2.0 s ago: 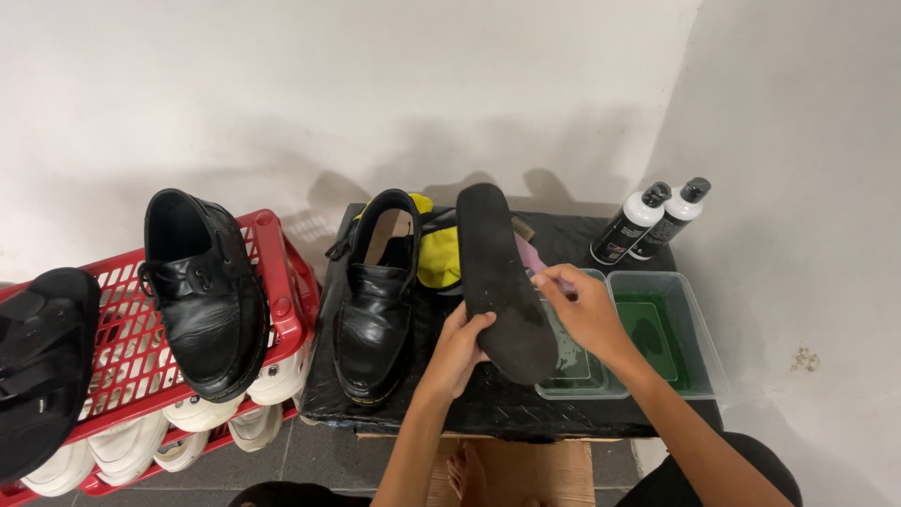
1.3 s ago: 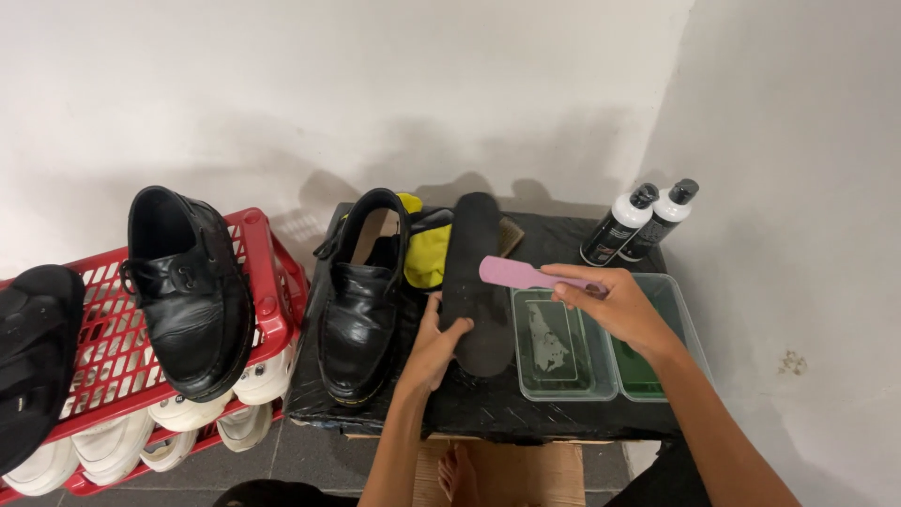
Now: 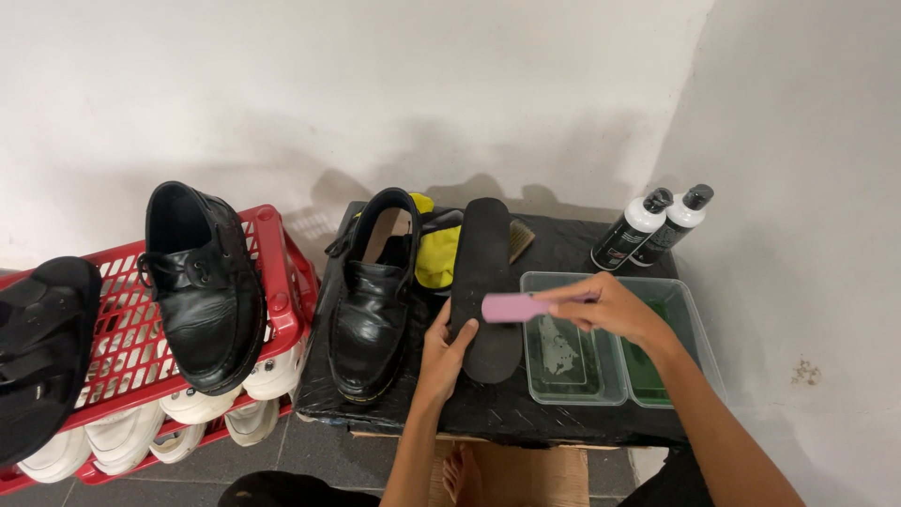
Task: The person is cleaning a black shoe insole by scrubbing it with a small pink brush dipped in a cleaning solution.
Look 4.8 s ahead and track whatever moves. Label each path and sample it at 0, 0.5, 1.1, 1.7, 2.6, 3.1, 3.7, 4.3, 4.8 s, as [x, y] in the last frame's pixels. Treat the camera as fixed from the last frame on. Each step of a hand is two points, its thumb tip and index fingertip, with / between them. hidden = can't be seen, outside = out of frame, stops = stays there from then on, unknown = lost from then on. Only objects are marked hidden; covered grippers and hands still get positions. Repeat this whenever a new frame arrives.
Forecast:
small pink brush: [535, 304] [537, 285] [539, 299] [534, 312] [522, 277] [508, 306] [515, 294] [506, 303] [510, 294]
right hand: [555, 311]/[537, 297] [554, 291]/[540, 273] [555, 304]/[541, 293] [554, 310]/[538, 302] [538, 284]/[523, 268] [523, 303]/[510, 289] [533, 300]/[519, 286] [522, 307]/[506, 295] [525, 302]/[512, 288]

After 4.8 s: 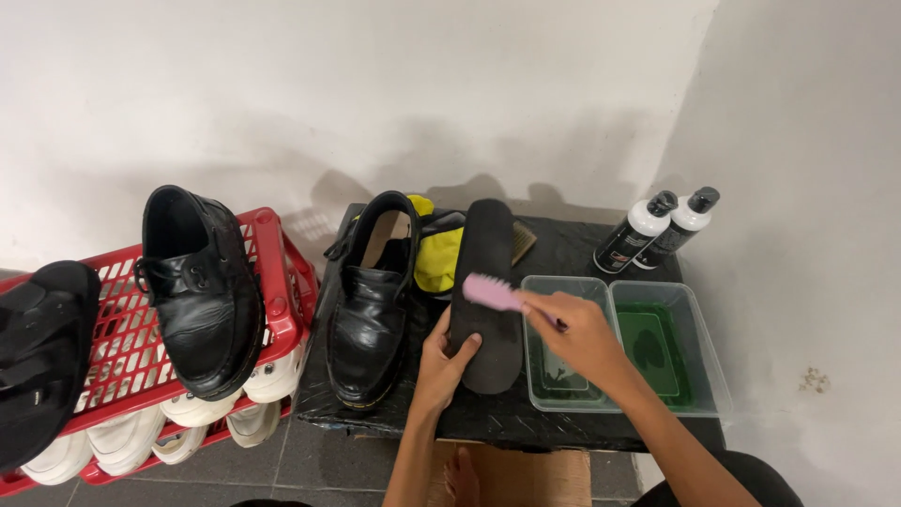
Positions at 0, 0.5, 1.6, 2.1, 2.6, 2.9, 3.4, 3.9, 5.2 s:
small pink brush: [512, 301] [527, 287] [575, 321] [593, 296] [562, 311] [554, 307] [558, 303] [554, 305] [539, 324]
right hand: [528, 310]/[514, 295] [542, 298]/[528, 280] [590, 316]/[575, 315] [608, 307]/[598, 290] [576, 320]/[569, 303] [569, 311]/[563, 298] [575, 308]/[565, 298] [574, 310]/[565, 300] [560, 319]/[547, 310]

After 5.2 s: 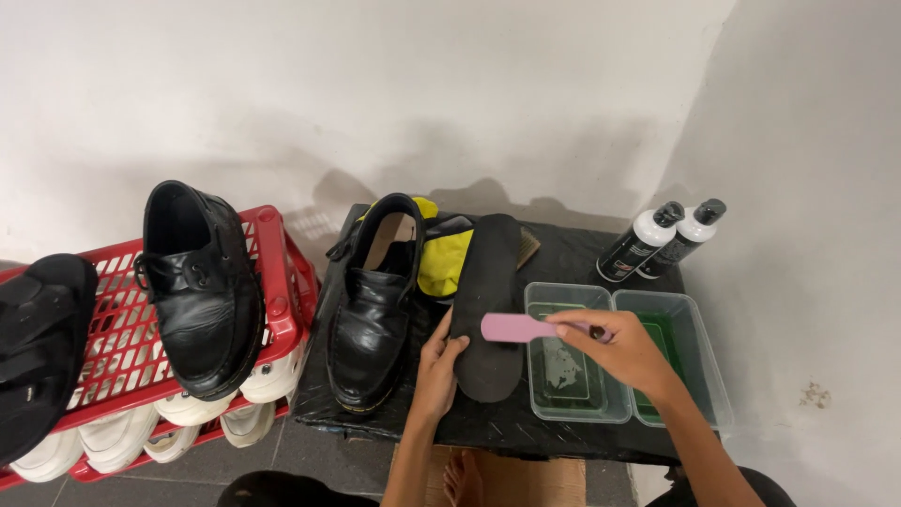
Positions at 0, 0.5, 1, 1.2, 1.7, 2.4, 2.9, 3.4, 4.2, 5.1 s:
small pink brush: [542, 330] [536, 314] [540, 323] [541, 324] [545, 322] [527, 323] [535, 308] [534, 313] [533, 308] [524, 311]
right hand: [563, 326]/[550, 316] [553, 326]/[543, 305] [557, 330]/[546, 312] [557, 331]/[546, 314] [563, 331]/[553, 313] [544, 337]/[533, 315] [552, 323]/[541, 305] [553, 332]/[542, 306] [554, 326]/[542, 302] [543, 328]/[532, 306]

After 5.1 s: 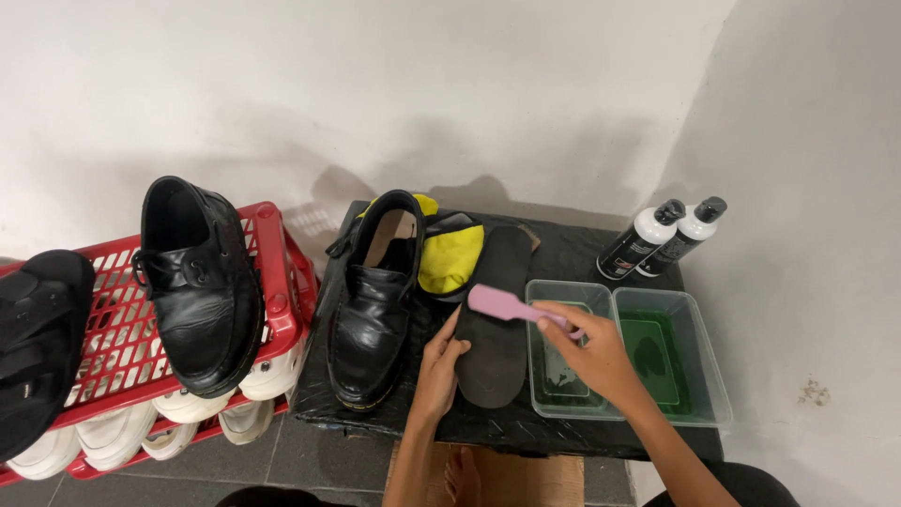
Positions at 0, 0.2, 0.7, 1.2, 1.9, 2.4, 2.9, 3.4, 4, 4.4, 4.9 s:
small pink brush: [524, 310] [527, 308] [513, 317] [527, 307] [518, 323] [520, 319] [518, 330] [531, 308] [537, 300] [537, 297] [519, 335]
right hand: [543, 327]/[532, 304] [545, 328]/[539, 306] [533, 338]/[524, 311] [544, 327]/[539, 303] [537, 337]/[527, 317] [542, 340]/[528, 311] [541, 340]/[527, 323] [547, 328]/[540, 304] [553, 321]/[548, 299] [552, 318]/[546, 296] [541, 342]/[529, 330]

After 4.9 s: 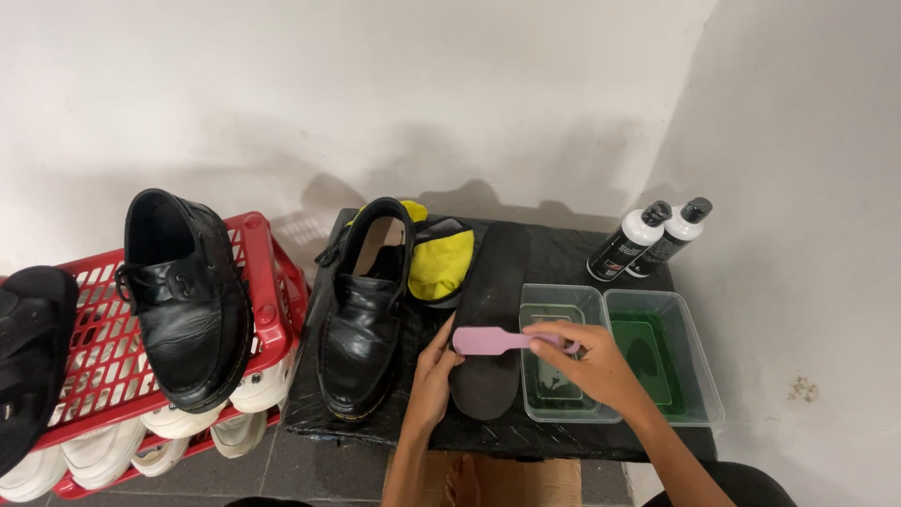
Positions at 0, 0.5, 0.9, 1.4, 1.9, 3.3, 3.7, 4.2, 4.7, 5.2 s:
small pink brush: [512, 341] [516, 322] [509, 330] [520, 316] [513, 324] [514, 325] [524, 307] [513, 331] [508, 325] [518, 308]
right hand: [535, 347]/[522, 335] [535, 338]/[525, 316] [529, 344]/[520, 325] [539, 333]/[533, 310] [533, 341]/[525, 315] [535, 339]/[527, 319] [538, 324]/[534, 303] [534, 340]/[525, 324] [529, 343]/[521, 320] [535, 328]/[531, 304]

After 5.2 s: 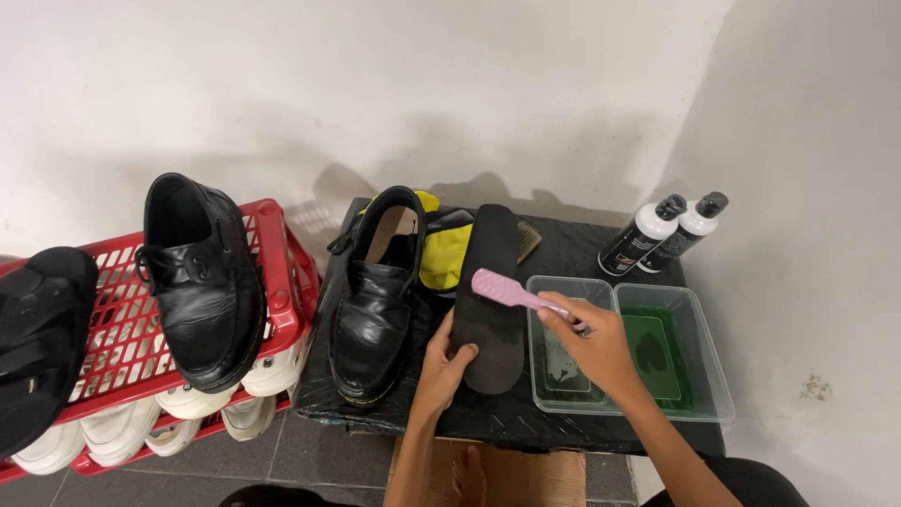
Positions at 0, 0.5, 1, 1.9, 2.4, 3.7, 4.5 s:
black shoe insole: [490, 299] [484, 291] [485, 289] stops
small pink brush: [527, 299] [511, 310] [505, 290] [507, 283] [497, 307] [492, 315] [498, 293]
right hand: [543, 318]/[539, 295] [542, 313]/[547, 322] [515, 300]/[524, 311] [516, 294]/[535, 303] [506, 314]/[529, 329] [501, 321]/[532, 332] [509, 297]/[530, 321]

